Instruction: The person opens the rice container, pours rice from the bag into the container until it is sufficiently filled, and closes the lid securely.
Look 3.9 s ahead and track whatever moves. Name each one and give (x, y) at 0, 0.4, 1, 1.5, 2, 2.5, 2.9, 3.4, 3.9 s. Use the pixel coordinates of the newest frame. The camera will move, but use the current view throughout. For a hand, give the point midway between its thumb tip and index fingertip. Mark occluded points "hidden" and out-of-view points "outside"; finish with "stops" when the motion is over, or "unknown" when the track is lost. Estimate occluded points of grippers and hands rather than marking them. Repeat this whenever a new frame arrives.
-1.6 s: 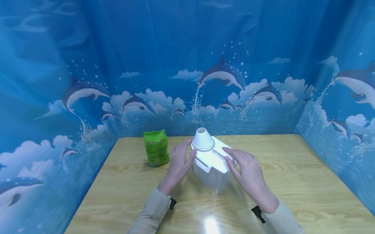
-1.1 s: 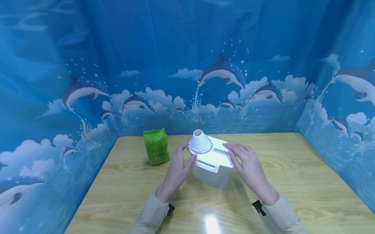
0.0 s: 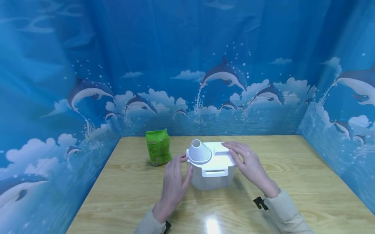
left hand: (189, 161) (189, 156) (184, 152) (185, 156) (187, 156) (186, 157) (185, 156) (185, 152) (189, 145)
right hand: (226, 148) (214, 153) (212, 155) stops

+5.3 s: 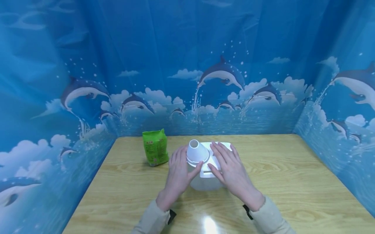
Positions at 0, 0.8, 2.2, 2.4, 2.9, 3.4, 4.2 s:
right hand: (209, 156) (214, 153) (233, 153) (233, 154) (233, 153) (234, 151) (233, 143)

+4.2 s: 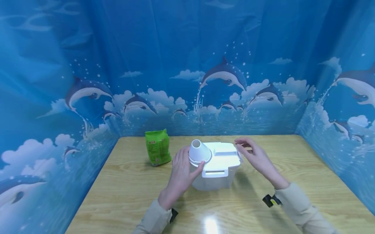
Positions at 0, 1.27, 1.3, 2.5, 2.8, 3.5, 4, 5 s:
white lid with spout: (214, 157) (213, 157) (212, 157) (218, 153) (226, 151) (256, 142) (263, 147) (262, 159)
left hand: (198, 154) (198, 154) (198, 154) (192, 148) (193, 149) (196, 152) stops
right hand: (235, 143) (215, 152) (215, 152) (223, 149) (233, 147) (263, 141) (271, 147) (270, 157)

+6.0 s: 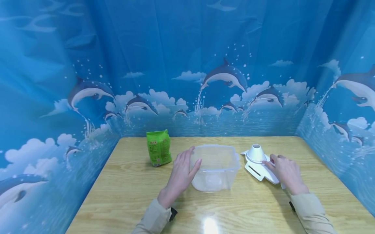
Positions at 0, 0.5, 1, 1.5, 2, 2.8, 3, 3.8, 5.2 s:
left hand: (197, 153) (197, 153) (197, 153) (197, 153) (197, 153) (194, 150) (187, 145) (150, 141) (162, 158)
right hand: (268, 164) (267, 168) (267, 166) (260, 151) (232, 152) (225, 156) (225, 156) unknown

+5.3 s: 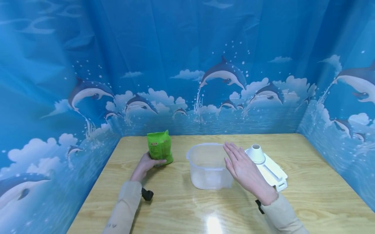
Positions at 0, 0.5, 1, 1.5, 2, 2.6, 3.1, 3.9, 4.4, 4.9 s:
green rice bag: (160, 147) (160, 150) (162, 155) (163, 158) (164, 159) (160, 153) (156, 145) (171, 146) (180, 152) (187, 155)
left hand: (161, 157) (163, 160) (164, 165) (165, 169) (165, 170) (161, 162) (156, 153) (161, 149) (169, 152) (176, 153)

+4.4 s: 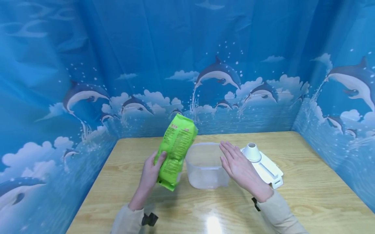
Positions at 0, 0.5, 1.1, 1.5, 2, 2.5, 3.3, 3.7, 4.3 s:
green rice bag: (175, 152) (183, 155) (184, 155) (184, 155) (185, 155) (185, 154) (185, 154) stops
left hand: (165, 153) (173, 153) (174, 154) (175, 151) (176, 148) (176, 149) (176, 148) stops

